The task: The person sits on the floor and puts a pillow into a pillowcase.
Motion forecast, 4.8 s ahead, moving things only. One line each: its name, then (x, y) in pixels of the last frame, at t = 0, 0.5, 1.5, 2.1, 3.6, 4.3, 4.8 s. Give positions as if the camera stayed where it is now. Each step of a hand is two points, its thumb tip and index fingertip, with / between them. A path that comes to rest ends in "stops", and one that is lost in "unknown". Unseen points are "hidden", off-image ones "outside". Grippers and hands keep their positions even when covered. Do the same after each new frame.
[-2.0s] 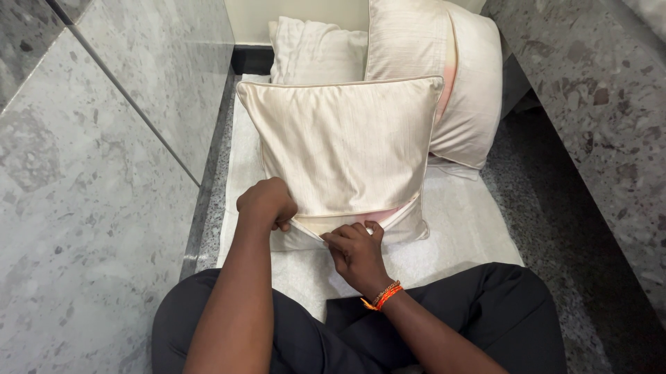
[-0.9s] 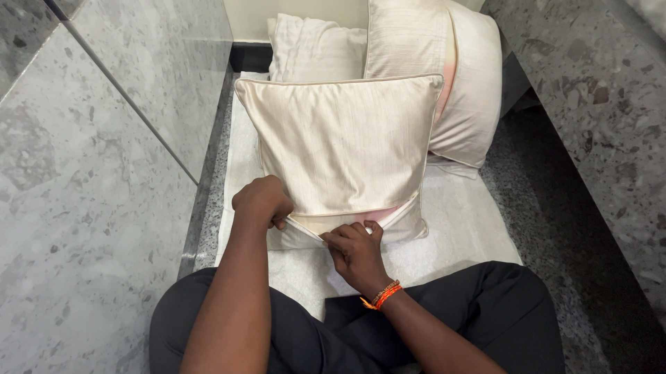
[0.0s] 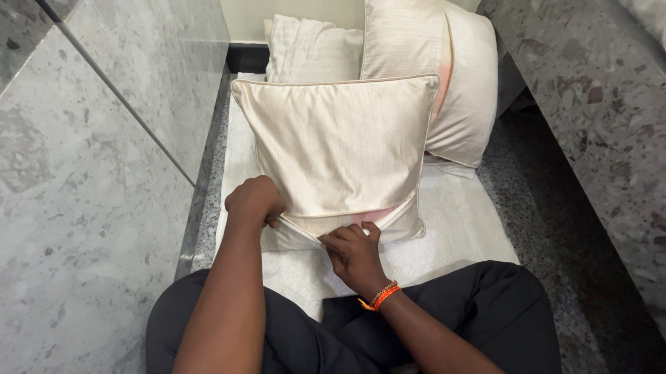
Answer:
pink and white pillow: (339, 220) (339, 220) (339, 221) (338, 221) (376, 218) (381, 231) (384, 229)
left hand: (269, 213)/(272, 219) (267, 213)/(270, 218) (264, 213)/(265, 214) (271, 200)/(266, 194) (360, 229)/(359, 220) stops
right hand: (329, 248)/(320, 241) (329, 249)/(321, 242) (328, 250)/(319, 243) (331, 251)/(323, 242) (359, 211)/(385, 192) (385, 218)/(386, 216) (385, 219)/(390, 213)

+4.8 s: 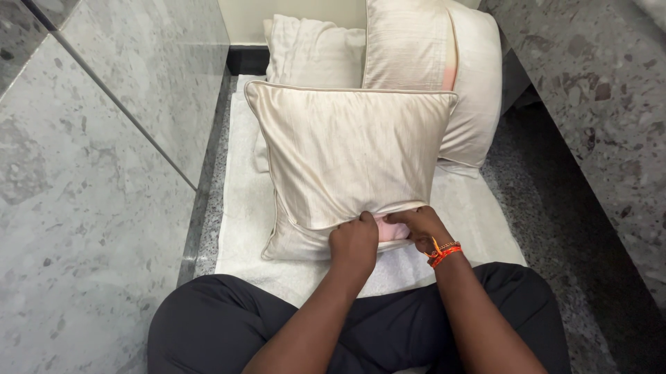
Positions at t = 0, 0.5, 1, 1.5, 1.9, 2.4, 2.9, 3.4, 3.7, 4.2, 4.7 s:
cream satin pillowcase: (350, 164) (348, 162) (348, 163) (346, 160) (348, 158) (350, 157) (347, 155) stops
pink and white pillow: (389, 230) (390, 228) (381, 228) (371, 225) (366, 225) (363, 223) (358, 224) (352, 226) (352, 226) (374, 226) (376, 223)
left hand: (365, 235)/(363, 226) (380, 242)/(366, 231) (387, 264)/(384, 258) (375, 270)/(377, 259) (366, 278)/(362, 248) (351, 273)/(350, 263) (303, 256)/(291, 243) (314, 251)/(296, 235) (317, 250)/(299, 233) (313, 248)/(303, 236) (313, 265)/(298, 243)
right hand: (390, 219)/(395, 213) (390, 217)/(392, 213) (388, 216)/(391, 216) (388, 207)/(383, 210) (393, 206)/(383, 210) (394, 204)/(384, 206) (395, 208)/(384, 207) (385, 208)/(382, 208) (392, 208)/(414, 207) (321, 230)/(314, 221) (323, 234)/(306, 205)

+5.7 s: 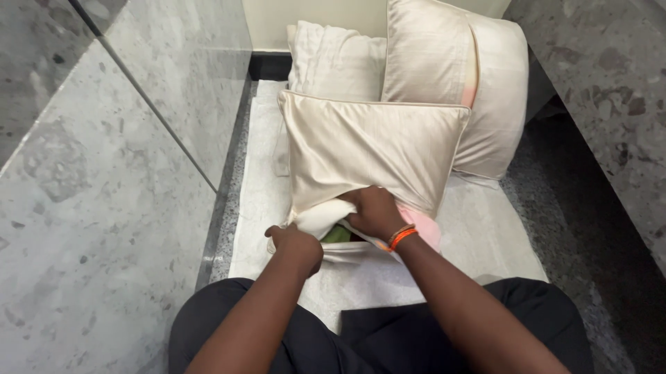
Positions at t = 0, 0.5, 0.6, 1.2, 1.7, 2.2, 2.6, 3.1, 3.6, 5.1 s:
cream satin pillowcase: (367, 161) (370, 156) (370, 159) (388, 165) (386, 169) (383, 183) (382, 185) (379, 186) (371, 174) (360, 179)
pink and white pillow: (339, 216) (340, 212) (342, 217) (357, 226) (362, 237) (348, 262) (361, 267) (362, 271) (372, 264) (353, 262)
left hand: (304, 271)/(304, 253) (268, 228)/(297, 219) (271, 231)/(300, 227) (305, 259)/(306, 230) (318, 266)/(318, 243) (305, 202)/(302, 192) (321, 185)/(296, 166) (307, 173)/(298, 184) (288, 165)/(288, 175) (284, 174)/(281, 172)
right hand: (349, 216)/(338, 199) (351, 213)/(345, 199) (354, 217)/(348, 200) (375, 231)/(366, 212) (372, 252)/(365, 228) (344, 277)/(351, 242) (425, 218)/(437, 205) (449, 197)/(444, 213) (453, 167)/(450, 180) (414, 225)/(439, 192)

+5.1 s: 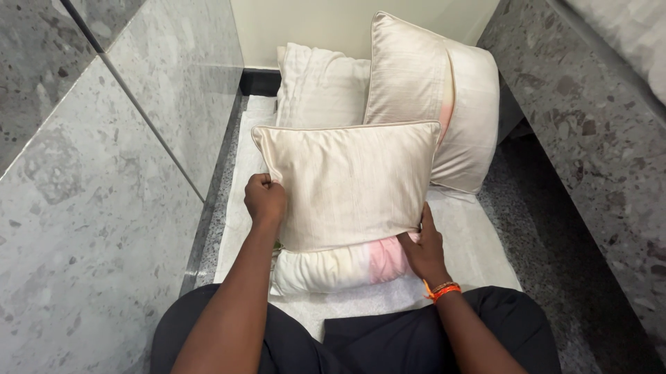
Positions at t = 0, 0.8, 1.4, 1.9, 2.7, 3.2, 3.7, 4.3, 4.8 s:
pink and white pillow: (341, 267) (350, 266) (338, 265) (338, 259) (351, 261) (340, 258) (352, 260) (353, 255) (361, 258)
left hand: (276, 181)/(273, 179) (385, 221)/(388, 198) (399, 231)/(413, 217) (397, 218)/(408, 203) (398, 220)/(404, 202) (314, 245)/(328, 183) (288, 249)/(315, 179) (284, 233)/(316, 178) (290, 217)/(322, 179)
right hand: (399, 231)/(423, 200) (405, 231)/(411, 237) (410, 234)/(409, 234) (407, 236)/(406, 236) (411, 239)/(415, 237) (405, 233)/(414, 224) (305, 289)/(292, 255) (310, 273)/(302, 265) (323, 286)/(313, 276)

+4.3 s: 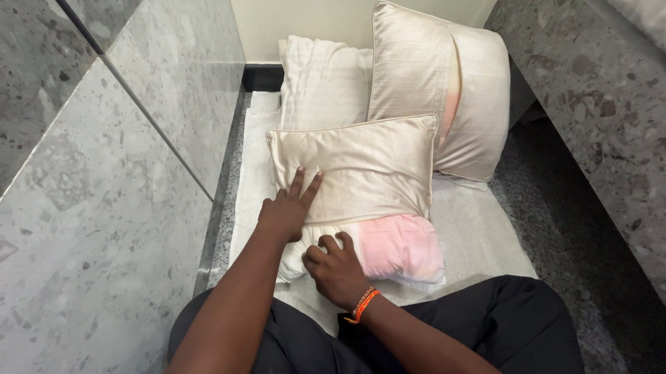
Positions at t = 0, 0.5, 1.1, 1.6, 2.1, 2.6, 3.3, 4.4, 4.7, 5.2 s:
pink and white pillow: (359, 249) (367, 252) (359, 257) (357, 255) (356, 259) (354, 263) (352, 255) (344, 256) (343, 252) (349, 260)
left hand: (289, 229)/(319, 173) (295, 212)/(325, 173) (300, 220)/(325, 168) (311, 214)/(340, 181) (355, 237)/(393, 222) (387, 231)/(403, 216) (388, 206)/(380, 197) (439, 190)/(432, 191) (440, 180)/(435, 179) (322, 182)/(314, 163)
right hand: (316, 268)/(308, 260) (330, 281)/(319, 271) (369, 239)/(381, 221) (398, 226)/(430, 240) (394, 229)/(417, 238) (392, 235)/(423, 244) (389, 240)/(404, 247) (399, 245)/(415, 252) (399, 243)/(407, 246) (399, 234)/(417, 234)

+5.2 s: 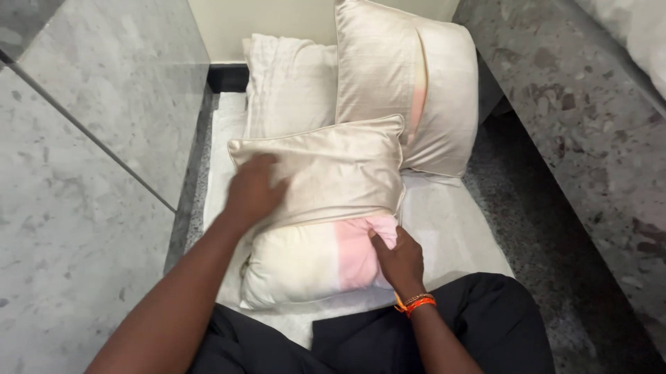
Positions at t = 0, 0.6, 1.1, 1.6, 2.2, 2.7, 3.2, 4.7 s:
pink and white pillow: (322, 261) (326, 265) (331, 261) (334, 268) stops
left hand: (289, 183)/(280, 163) (254, 202)/(257, 211) (248, 189)/(251, 192) (247, 182)/(250, 188) (314, 195)/(302, 179) (380, 257)/(393, 246) (387, 262)/(392, 257) (393, 262)/(401, 255)
right hand: (370, 232)/(390, 231) (263, 284)/(262, 246) (261, 277)/(262, 275) (263, 309)/(264, 294) (399, 209)/(404, 205) (396, 204)/(391, 209) (404, 201)/(397, 204) (406, 190)/(400, 196)

